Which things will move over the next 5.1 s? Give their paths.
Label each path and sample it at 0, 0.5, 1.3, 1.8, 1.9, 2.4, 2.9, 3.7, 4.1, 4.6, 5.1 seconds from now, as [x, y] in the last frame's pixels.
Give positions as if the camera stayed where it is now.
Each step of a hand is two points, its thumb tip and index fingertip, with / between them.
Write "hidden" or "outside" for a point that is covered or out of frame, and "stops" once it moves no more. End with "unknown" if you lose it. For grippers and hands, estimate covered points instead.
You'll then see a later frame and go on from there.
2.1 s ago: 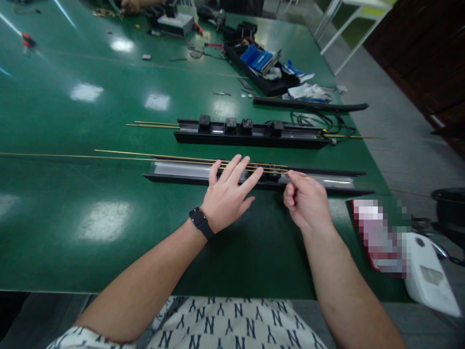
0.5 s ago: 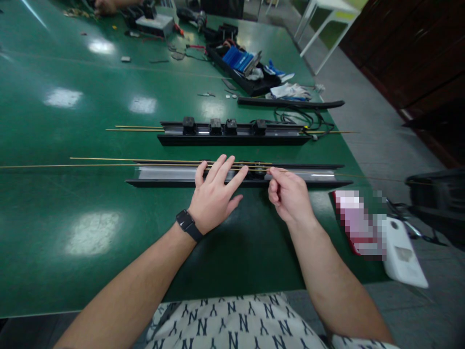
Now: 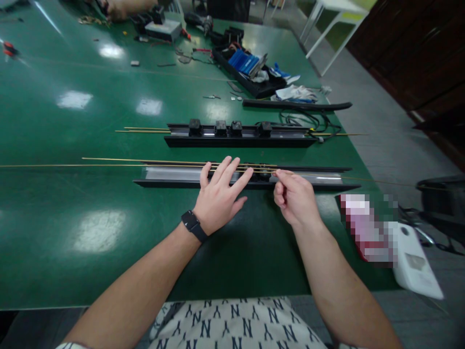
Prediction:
long thin brass wire: [202, 168] [202, 168] [203, 167] [204, 168] [204, 168] [205, 168] [206, 168] [207, 168] [208, 167] [209, 167] [212, 168]
right hand: [275, 169]/[275, 174] [276, 170]/[277, 175] [277, 168]/[279, 174] [277, 169]/[280, 174] [277, 170]/[280, 174] [280, 170]/[283, 174] [280, 170]/[283, 174] [280, 168]/[282, 173] [282, 168]/[282, 173] [283, 166]/[286, 172] [289, 167]/[293, 172]

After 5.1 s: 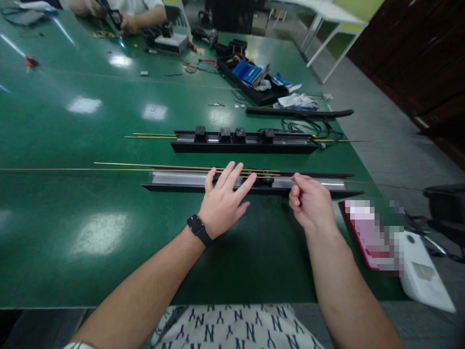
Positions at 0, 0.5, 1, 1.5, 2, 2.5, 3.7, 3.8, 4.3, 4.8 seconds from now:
long thin brass wire: [217, 173] [217, 172] [218, 173] [220, 173] [222, 173] [223, 173] [227, 173] [228, 173] [232, 173] [235, 173]
right hand: [291, 173]/[296, 178] [291, 173]/[293, 177] [284, 174]/[288, 180] [290, 176]/[294, 179] [292, 176]/[296, 179] [295, 175]/[298, 177] [300, 172]/[306, 176] [300, 173]/[306, 176] [305, 173]/[312, 176] [308, 176]/[315, 176]

